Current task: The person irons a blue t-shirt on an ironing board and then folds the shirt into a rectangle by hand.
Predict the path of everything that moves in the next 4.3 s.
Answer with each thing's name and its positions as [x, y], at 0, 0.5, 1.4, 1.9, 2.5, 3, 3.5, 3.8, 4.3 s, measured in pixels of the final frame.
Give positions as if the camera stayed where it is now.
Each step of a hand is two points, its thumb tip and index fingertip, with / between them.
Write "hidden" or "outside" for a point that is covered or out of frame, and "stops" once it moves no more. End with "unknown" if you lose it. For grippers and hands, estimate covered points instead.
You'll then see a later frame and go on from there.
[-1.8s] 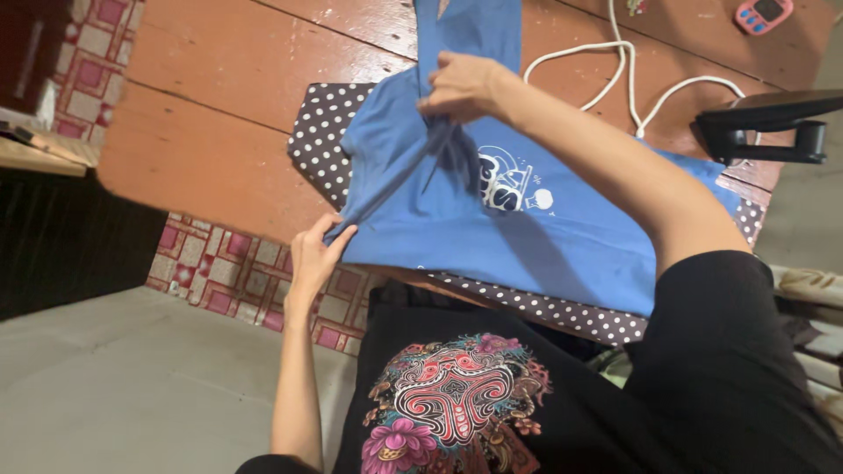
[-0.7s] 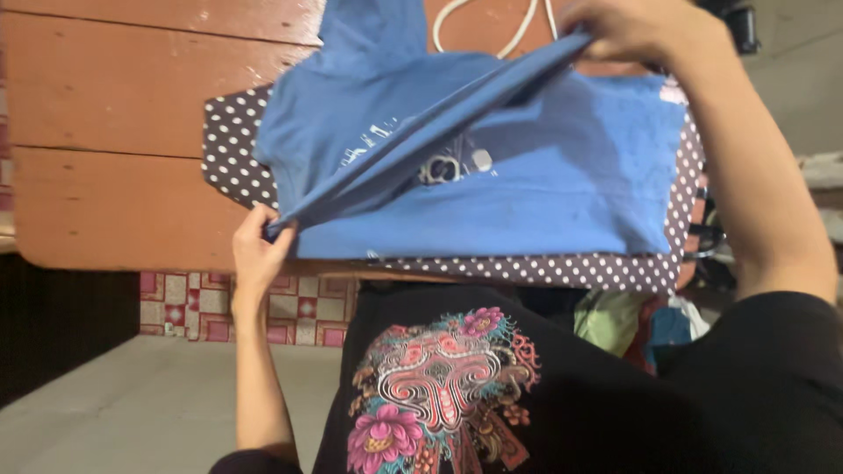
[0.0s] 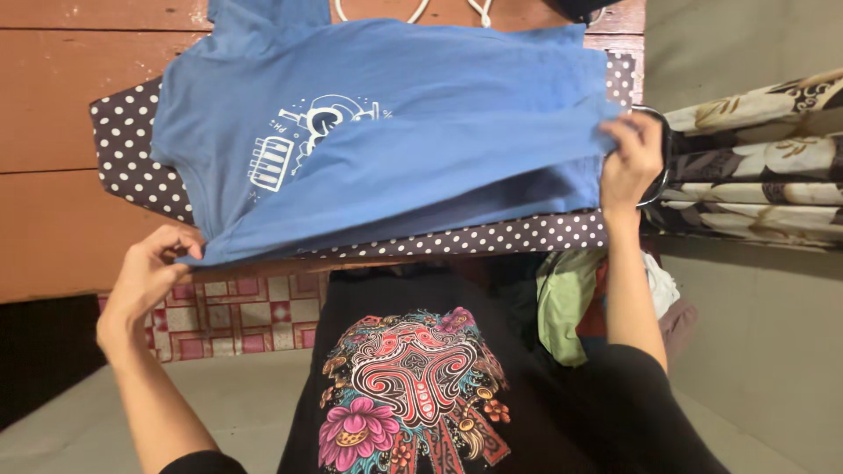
blue long-sleeved t-shirt: [375, 138] [353, 142] [366, 149] [369, 145] [377, 140] [411, 158] [402, 156] [402, 156] [396, 172]
left hand: [183, 271]/[194, 254] [215, 276]/[199, 248] [186, 188]/[166, 187] [156, 145]/[142, 154] [200, 235]/[183, 235] [196, 251]/[163, 230] [350, 188]/[326, 140] [367, 114]/[380, 59] outside/[186, 3]
right hand: [615, 152]/[602, 129] [470, 141]/[462, 122] [456, 143]/[466, 109] [561, 174]/[579, 145] [577, 186]/[592, 196] [600, 209]/[628, 206] [522, 176]/[550, 144] [538, 98]/[556, 52] [532, 84]/[544, 70]

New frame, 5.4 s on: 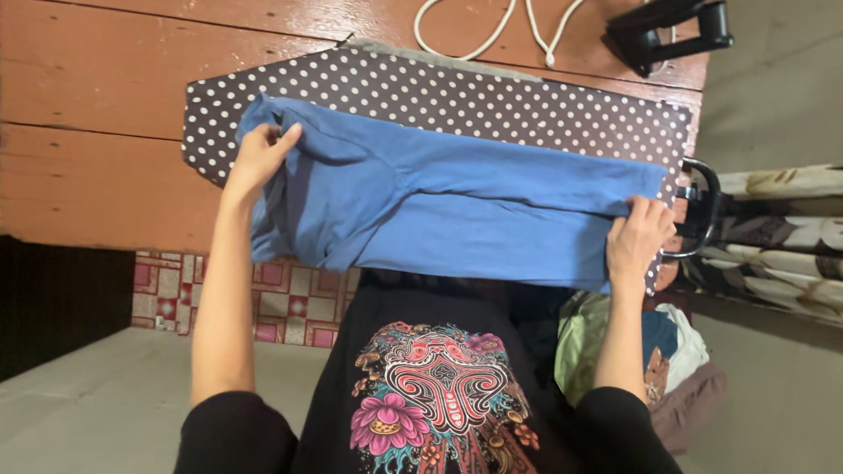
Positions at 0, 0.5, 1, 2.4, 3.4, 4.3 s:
blue long-sleeved t-shirt: [441, 198] [451, 202] [440, 212] [412, 176] [418, 186] [453, 194]
left hand: [297, 134]/[288, 138] [280, 155]/[268, 156] [239, 114]/[236, 113] [302, 163]/[293, 142] [300, 169]/[300, 142] [298, 150]/[294, 142]
right hand: [624, 216]/[630, 204] [632, 234]/[638, 217] [642, 259]/[643, 244] [324, 258]/[313, 247] [350, 320]/[346, 305] [580, 212]/[552, 184]

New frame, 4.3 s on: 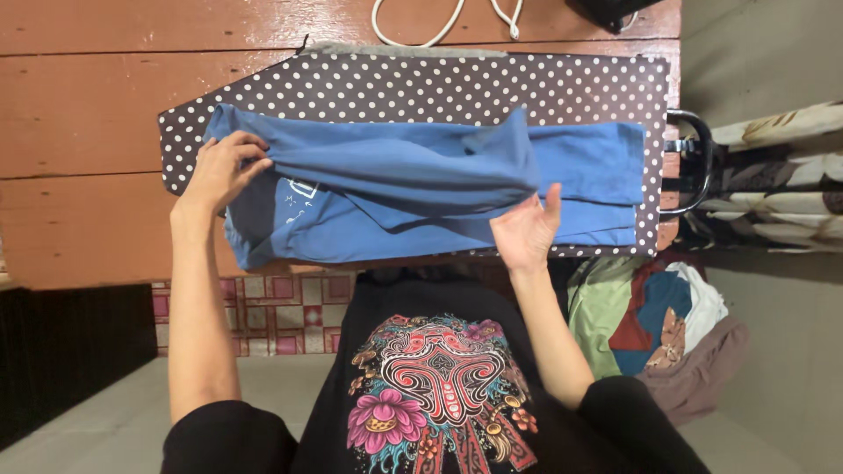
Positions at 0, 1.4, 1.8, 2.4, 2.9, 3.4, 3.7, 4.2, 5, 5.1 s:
blue long-sleeved t-shirt: [421, 188] [416, 188] [418, 189] [420, 188] [425, 195] [461, 200] [410, 195] [384, 197] [372, 195] [372, 195]
left hand: [268, 166]/[263, 158] [402, 230]/[403, 216] [388, 249]/[385, 237] [217, 101]/[191, 101] [186, 132]/[171, 130] [482, 252]/[484, 207] [369, 176]/[412, 174] [334, 175]/[336, 169] [375, 175]/[359, 149] [394, 180]/[382, 150]
right hand: [555, 188]/[524, 164] [620, 183]/[631, 166] [615, 210]/[632, 197] [597, 191]/[616, 192] [612, 190]/[620, 194] [686, 203]/[692, 190] [466, 233]/[495, 176] [439, 238]/[443, 195] [413, 186]/[415, 154] [411, 193]/[411, 158]

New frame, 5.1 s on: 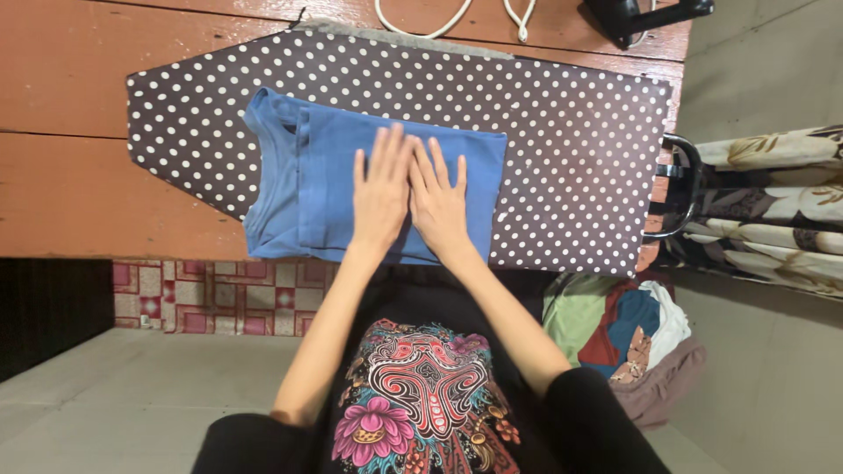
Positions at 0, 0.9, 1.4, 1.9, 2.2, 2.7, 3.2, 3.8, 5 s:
blue long-sleeved t-shirt: [371, 184] [374, 189] [317, 176] [362, 187] [477, 109] [450, 196] [452, 206] [445, 202] [366, 233]
left hand: [399, 169]/[389, 136] [443, 265]/[419, 204] [359, 228]/[369, 212] [390, 236]/[409, 230] [409, 220]/[432, 220] [377, 196]/[368, 194] [372, 212]/[360, 211] [453, 232]/[451, 193] [323, 260]/[312, 220]
right hand: [415, 184]/[419, 147] [453, 199]/[490, 161] [333, 201]/[341, 158] [394, 198]/[403, 173] [506, 199]/[503, 142] [478, 263]/[502, 234] [481, 261]/[492, 256] [516, 183]/[533, 175] [449, 223]/[440, 223]

